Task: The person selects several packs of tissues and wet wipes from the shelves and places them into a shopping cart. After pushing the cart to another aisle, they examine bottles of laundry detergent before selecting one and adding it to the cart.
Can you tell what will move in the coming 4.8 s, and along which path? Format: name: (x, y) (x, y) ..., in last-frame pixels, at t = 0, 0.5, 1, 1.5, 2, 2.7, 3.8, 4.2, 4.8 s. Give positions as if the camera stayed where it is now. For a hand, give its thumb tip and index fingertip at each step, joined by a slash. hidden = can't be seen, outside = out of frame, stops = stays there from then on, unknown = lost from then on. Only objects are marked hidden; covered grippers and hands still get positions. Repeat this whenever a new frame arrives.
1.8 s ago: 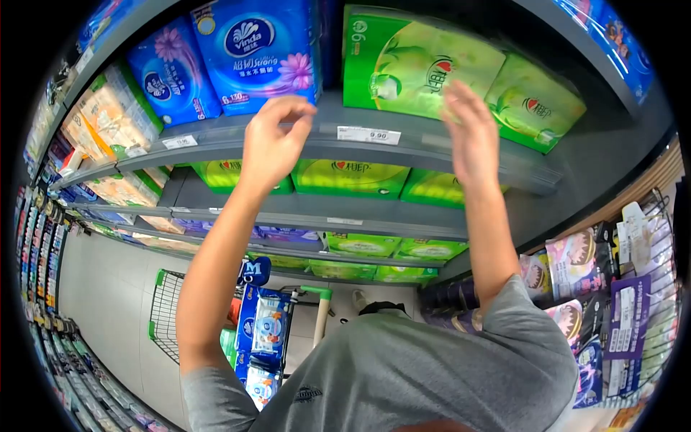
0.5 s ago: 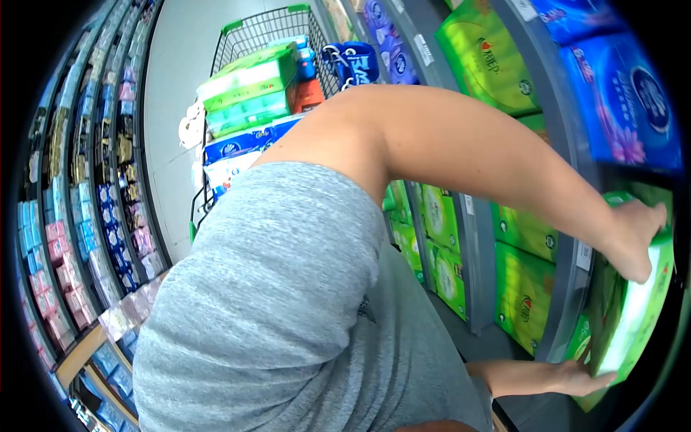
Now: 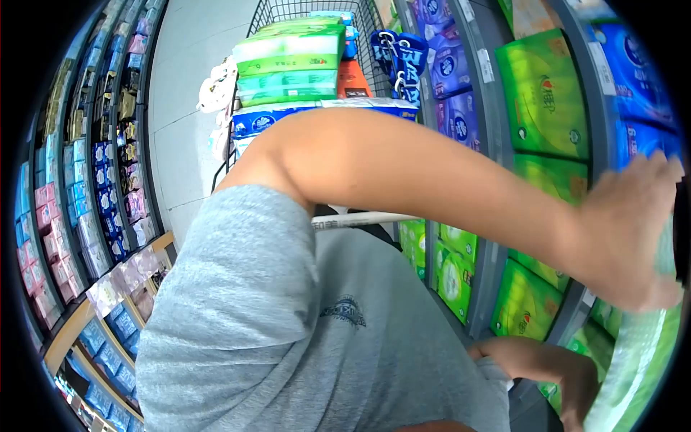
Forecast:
green tissue multipack: (641, 351) outside (305, 15) (311, 9) stops
green tissue multipack: (580, 375) (580, 375) (580, 375) (580, 375) (580, 375) (568, 390) (563, 409) (575, 425) (475, 26)
left hand: (661, 283)/(664, 197) outside (265, 21)/(257, 16) (268, 18)/(250, 7) (427, 69)/(436, 64) (571, 380)/(585, 379) (571, 413)/(583, 392) (568, 416)/(596, 376) outside

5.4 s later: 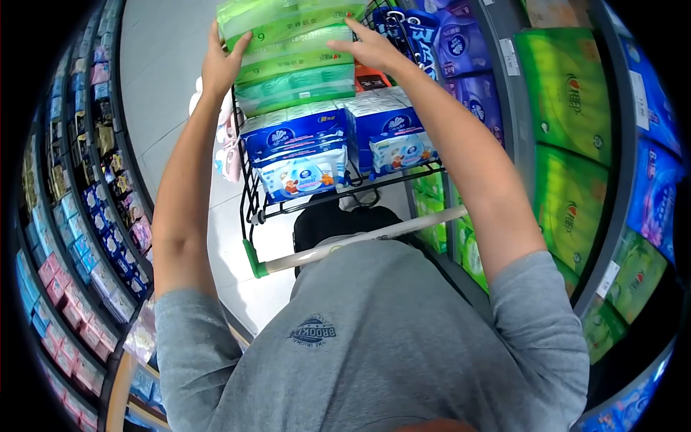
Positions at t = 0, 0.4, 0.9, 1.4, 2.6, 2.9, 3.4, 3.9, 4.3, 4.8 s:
shopping cart with green trim: (335, 119) (335, 119) (335, 119) (335, 119) (344, 91) (340, 86) (327, 82) (324, 78) (327, 58) (315, 64)
green tissue multipack: (292, 24) outside stops
left hand: (250, 35)/(224, 21) (244, 58)/(216, 52) (552, 88)/(576, 76) (598, 237)/(602, 241) (371, 222)/(357, 230) (366, 221)/(352, 225) (373, 233)/(348, 230) (380, 225)/(349, 222) (385, 199)/(353, 200) (376, 172)/(349, 178)
right hand: (330, 44)/(348, 20) (404, 101)/(408, 90) (580, 201)/(578, 189) (601, 269)/(602, 262) (437, 204)/(440, 208) (431, 204)/(434, 207) (423, 196)/(427, 198) (427, 186)/(431, 191) (436, 160)/(439, 168) (422, 143)/(424, 150)

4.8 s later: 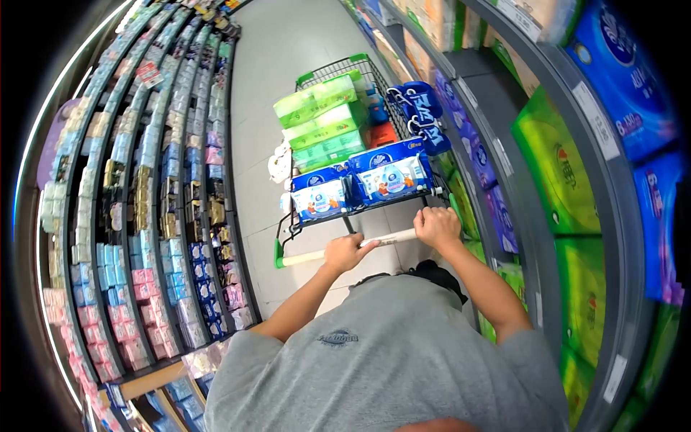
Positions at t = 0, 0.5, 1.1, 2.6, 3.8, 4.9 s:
shopping cart with green trim: (351, 157) (348, 152) (355, 142) (364, 129) stops
beige tissue six-pack with green corners: (545, 15) (545, 15) (545, 15) hidden (313, 68) (297, 105)
left hand: (377, 243)/(359, 249) (364, 235)/(360, 241) (362, 222)/(356, 230) unknown

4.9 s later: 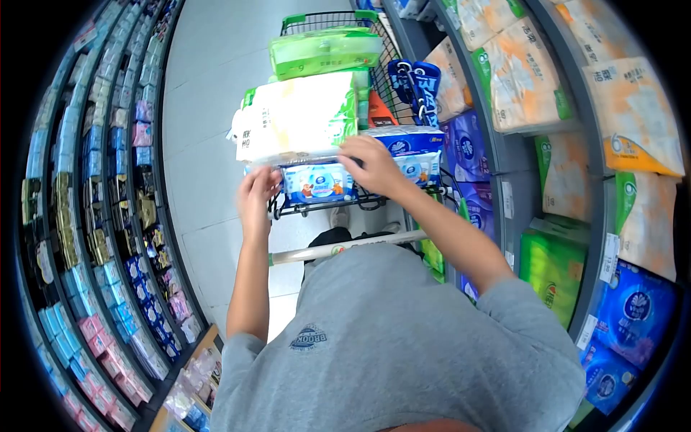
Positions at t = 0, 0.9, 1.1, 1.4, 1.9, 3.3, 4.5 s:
shopping cart with green trim: (351, 135) (350, 121) (348, 115) (339, 97) (342, 110) (352, 117) (352, 117)
beige tissue six-pack with orange corners: (634, 113) (634, 113) (634, 113) (634, 113) (634, 113) (634, 113) (644, 213)
left hand: (263, 175)/(268, 169) (267, 208)/(257, 198) (265, 200)/(255, 191) (257, 174)/(247, 169) (273, 192)/(262, 185) (603, 251)/(624, 247) (584, 211)/(613, 145)
right hand: (347, 159)/(345, 151) (452, 186)/(459, 196) (450, 177)/(458, 187) (439, 153)/(450, 162) (436, 176)/(447, 164) (583, 334)/(588, 343) (614, 286)/(620, 294)

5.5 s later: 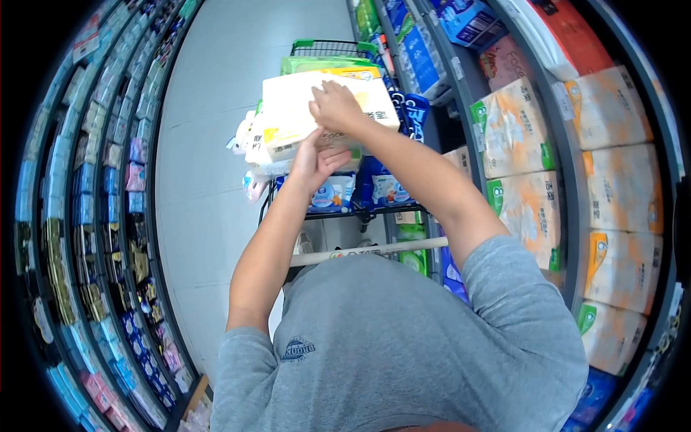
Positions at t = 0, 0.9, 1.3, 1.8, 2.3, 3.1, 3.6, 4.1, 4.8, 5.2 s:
beige tissue six-pack with orange corners: (327, 108) (342, 81) stops
beige tissue eight-pack with green corners: (526, 221) (526, 221) (526, 221) (527, 220) (525, 239) (508, 207) (392, 152) (340, 163) (327, 158) (323, 151)
left hand: (321, 126)/(335, 138) (331, 195)/(331, 196) (444, 209)/(444, 200) (536, 196)/(543, 175) (527, 209)/(530, 193) (480, 177)/(483, 161) (327, 166)/(320, 139) (271, 161)/(256, 144) (263, 159)/(250, 144) (253, 199)/(225, 194)
right hand: (313, 104)/(317, 91) (456, 214)/(455, 213) (489, 234)/(489, 231) (527, 255)/(537, 258) (526, 270)/(528, 269) (535, 269)/(536, 256) (439, 192)/(445, 168) (389, 166)/(392, 142) (363, 158)/(371, 137) (405, 203)/(413, 188)

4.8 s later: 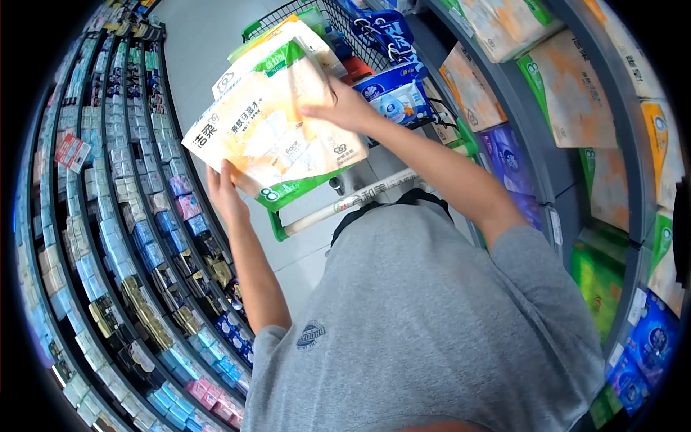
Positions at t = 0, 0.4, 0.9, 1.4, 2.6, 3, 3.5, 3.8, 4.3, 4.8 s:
beige tissue eight-pack with green corners: (502, 24) (502, 24) (505, 7) (504, 8) (541, 80) (536, 51) (455, 37) (441, 44) (472, 82) (403, 12)
left hand: (225, 163)/(215, 155) (238, 196)/(220, 201) (410, 44)/(399, 17) (480, 40)/(475, 29) (504, 32)/(503, 25) (424, 0)/outside (376, 58)/(346, 31) (377, 70)/(336, 35) (446, 129)/(396, 64) outside
right hand: (302, 112)/(314, 84) (379, 131)/(391, 109) (507, 43)/(533, 47) (517, 19)/(540, 27) (551, 135)/(589, 133) (554, 104)/(605, 88) (547, 10)/outside (530, 15)/(501, 1) (549, 71)/(525, 54) outside

